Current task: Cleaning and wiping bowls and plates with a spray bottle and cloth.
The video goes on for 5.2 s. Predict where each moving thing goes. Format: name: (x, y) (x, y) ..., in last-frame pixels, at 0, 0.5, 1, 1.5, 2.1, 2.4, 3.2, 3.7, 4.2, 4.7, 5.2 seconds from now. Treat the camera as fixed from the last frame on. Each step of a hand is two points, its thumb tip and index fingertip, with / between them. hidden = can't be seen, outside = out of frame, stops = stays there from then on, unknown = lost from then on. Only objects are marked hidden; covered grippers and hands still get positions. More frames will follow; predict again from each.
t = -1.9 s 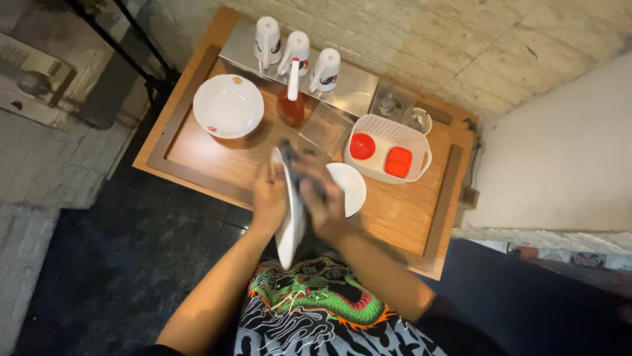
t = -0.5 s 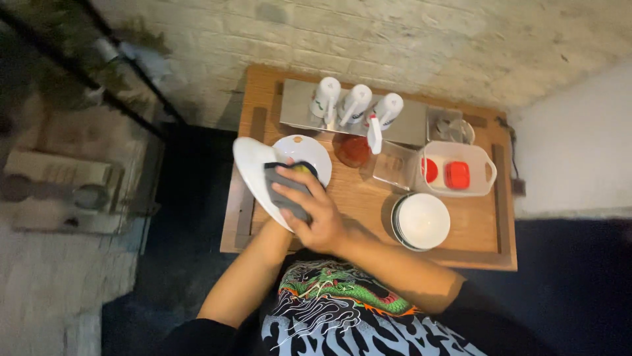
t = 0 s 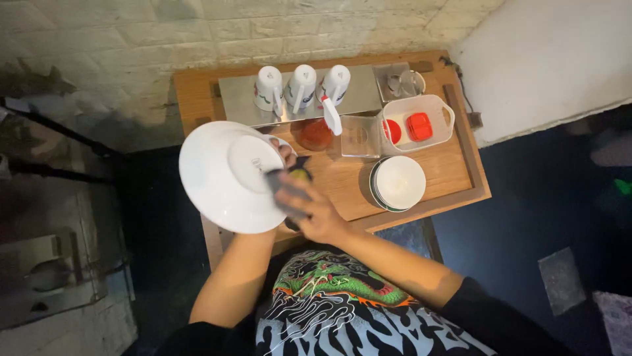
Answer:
plain white shallow bowl: (235, 176) (275, 227) (256, 208) (327, 195) (393, 207) (384, 192) (344, 189) (386, 169) (389, 177) (370, 165) (377, 197)
dark gray cloth: (287, 191) (261, 183) (295, 188) (398, 182) (435, 160) (433, 159) (369, 155) (375, 164) (378, 167) (444, 192) (448, 187)
left hand: (254, 228)/(248, 203) (262, 200)/(257, 175) (273, 193)/(269, 170) (336, 171)/(340, 156) (362, 197)/(370, 192) (363, 203)/(359, 188) (320, 210)/(311, 190) (349, 185)/(341, 168) (365, 196)/(348, 176) (349, 190)/(343, 178) (362, 182)/(344, 187)
right hand: (288, 210)/(277, 195) (270, 218)/(253, 208) (291, 169)/(271, 159) (390, 187)/(382, 159) (453, 156)/(437, 150) (428, 170)/(435, 139) (373, 180)/(361, 155) (369, 188)/(366, 158) (383, 189)/(366, 168) (449, 172)/(436, 154) (457, 212)/(432, 186)

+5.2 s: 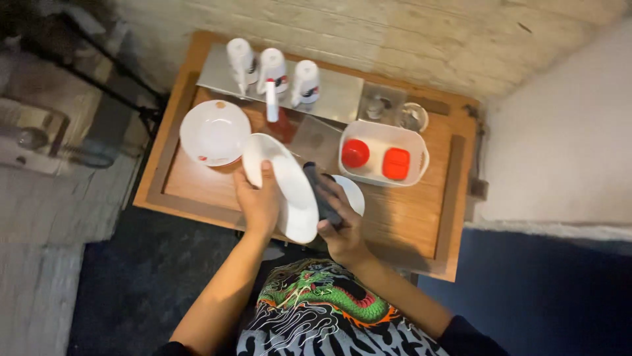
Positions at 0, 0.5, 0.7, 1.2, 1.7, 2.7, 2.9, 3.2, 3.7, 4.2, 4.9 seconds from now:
plain white shallow bowl: (283, 188) (203, 195) (129, 149) (178, 175) (141, 145) (259, 196) (311, 224) (265, 187) (232, 184) (243, 171) (259, 180)
dark gray cloth: (323, 195) (244, 179) (218, 181) (152, 116) (218, 155) (311, 194) (332, 178) (287, 212) (266, 183) (254, 139) (284, 183)
left hand: (266, 163)/(257, 164) (237, 165)/(225, 146) (205, 149)/(187, 126) (210, 153)/(219, 131) (213, 135)/(220, 113) (291, 196)/(304, 192) (296, 206)/(310, 202) (283, 216)/(296, 210) (255, 185)/(264, 175) (276, 161)/(282, 146) (301, 186)/(302, 162)
right hand: (313, 223)/(311, 189) (239, 158)/(221, 146) (215, 169)/(209, 149) (154, 132)/(144, 114) (214, 128)/(207, 118) (308, 206)/(304, 184) (328, 179)/(315, 166) (282, 241)/(272, 219) (264, 152)/(249, 145) (242, 146)/(243, 121) (287, 177)/(285, 154)

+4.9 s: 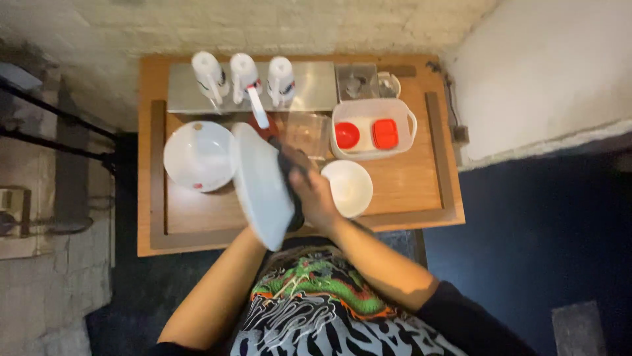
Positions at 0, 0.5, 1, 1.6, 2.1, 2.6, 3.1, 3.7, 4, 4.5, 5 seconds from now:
plain white shallow bowl: (262, 186) (297, 205) (279, 202) (268, 194) (252, 154) stops
dark gray cloth: (289, 181) (373, 207) (408, 208) (388, 218) (284, 214) (253, 199) (249, 200) (283, 206) (275, 162) (298, 186) (268, 210)
white bowl with red and gold flower print: (199, 156) (199, 156) (199, 156) (199, 156) (199, 156) (199, 160) (194, 163) (217, 183) (269, 188) (305, 196) (288, 199)
left hand: (299, 182)/(294, 159) (273, 216)/(282, 215) (243, 223)/(243, 231) (250, 208)/(251, 215) (226, 212)/(231, 214) (183, 165)/(177, 163) (176, 166)/(171, 164) (204, 181)/(236, 171) (255, 178)/(279, 168) (281, 196)/(294, 180) (261, 219)/(259, 199)
right hand: (292, 174)/(283, 153) (382, 187)/(363, 185) (431, 179)/(415, 178) (412, 187)/(395, 184) (269, 183)/(273, 191) (238, 171)/(249, 174) (241, 174)/(247, 176) (283, 184)/(285, 186) (274, 172)/(285, 149) (301, 207)/(299, 171) (278, 228)/(254, 202)

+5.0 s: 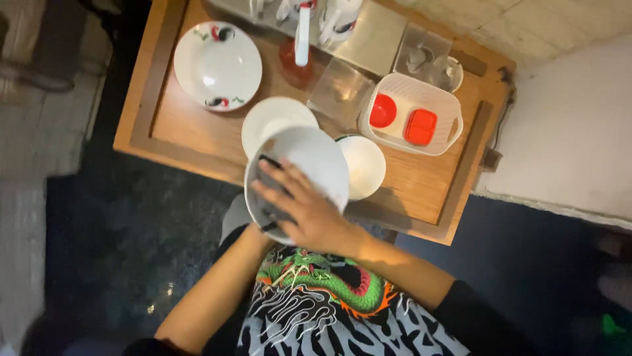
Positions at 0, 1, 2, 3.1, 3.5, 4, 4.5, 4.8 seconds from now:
dark gray cloth: (273, 196) (277, 159) (261, 157) (269, 133) (311, 127) (271, 137) (300, 130) (267, 125)
white bowl with red and gold flower print: (297, 184) (258, 159) (307, 160) (296, 158) (305, 166) (299, 174) (293, 159) (296, 171)
left hand: (259, 192)/(263, 167) (269, 76)/(326, 83) (282, 152)/(306, 153) (276, 134)/(304, 130) (260, 140)/(289, 147) (284, 143)/(315, 148) (281, 158)/(307, 158) (280, 160)/(312, 155)
right hand: (276, 218)/(259, 184) (266, 180)/(300, 146) (261, 185)/(266, 132) (274, 167)/(275, 107) (291, 160)/(309, 105) (268, 179)/(265, 119) (292, 174)/(302, 122) (270, 171)/(277, 108)

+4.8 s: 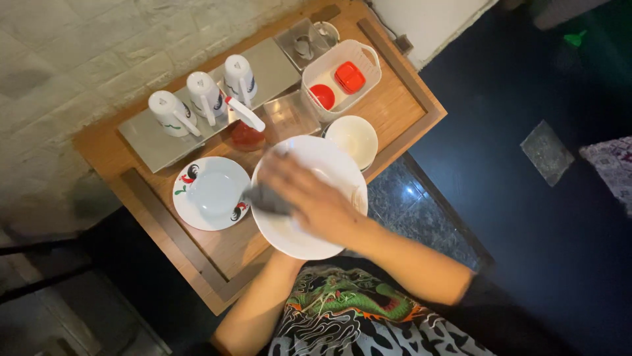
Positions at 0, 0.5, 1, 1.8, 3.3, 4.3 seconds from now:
dark gray cloth: (269, 193) (297, 184) (284, 222) (348, 157) (292, 275) (347, 173)
white bowl with red and gold flower print: (308, 198) (320, 201) (306, 205) (319, 197) (253, 225) (344, 212)
left hand: (291, 204)/(301, 179) (280, 195)/(299, 164) (287, 205)/(294, 183) (302, 255)/(291, 219) (256, 225)/(254, 220) (364, 176)/(326, 167)
right hand: (299, 213)/(264, 178) (312, 207)/(293, 166) (309, 233)/(270, 219) (351, 167)/(330, 157) (303, 279)/(282, 274) (330, 173)/(310, 165)

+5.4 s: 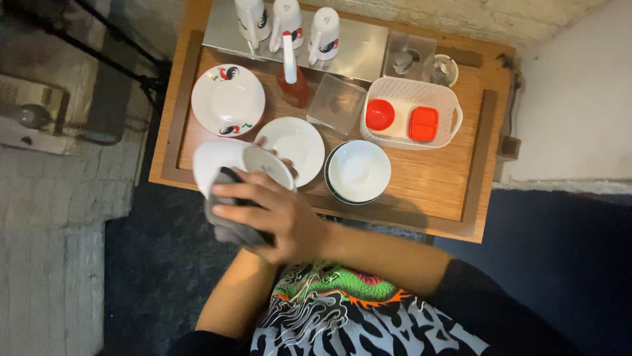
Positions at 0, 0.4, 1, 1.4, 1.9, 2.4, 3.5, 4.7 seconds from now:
dark gray cloth: (235, 210) (216, 192) (183, 158) (170, 159) (211, 186) (312, 198) (307, 216) (303, 221)
white bowl with red and gold flower print: (240, 176) (188, 166) (179, 155) (159, 156) (154, 176) (257, 184) (279, 169) (290, 162)
left hand: (231, 165)/(241, 135) (216, 149)/(241, 127) (197, 136)/(227, 120) (157, 140)/(171, 113) (167, 146)/(179, 121) (230, 189)/(234, 191) (254, 153)/(256, 157) (261, 158)/(254, 162)
right hand: (233, 227)/(223, 192) (223, 213)/(193, 183) (179, 161)/(140, 128) (179, 185)/(141, 161) (196, 175)/(190, 149) (292, 183)/(293, 176) (305, 190)/(307, 193) (285, 209)/(297, 210)

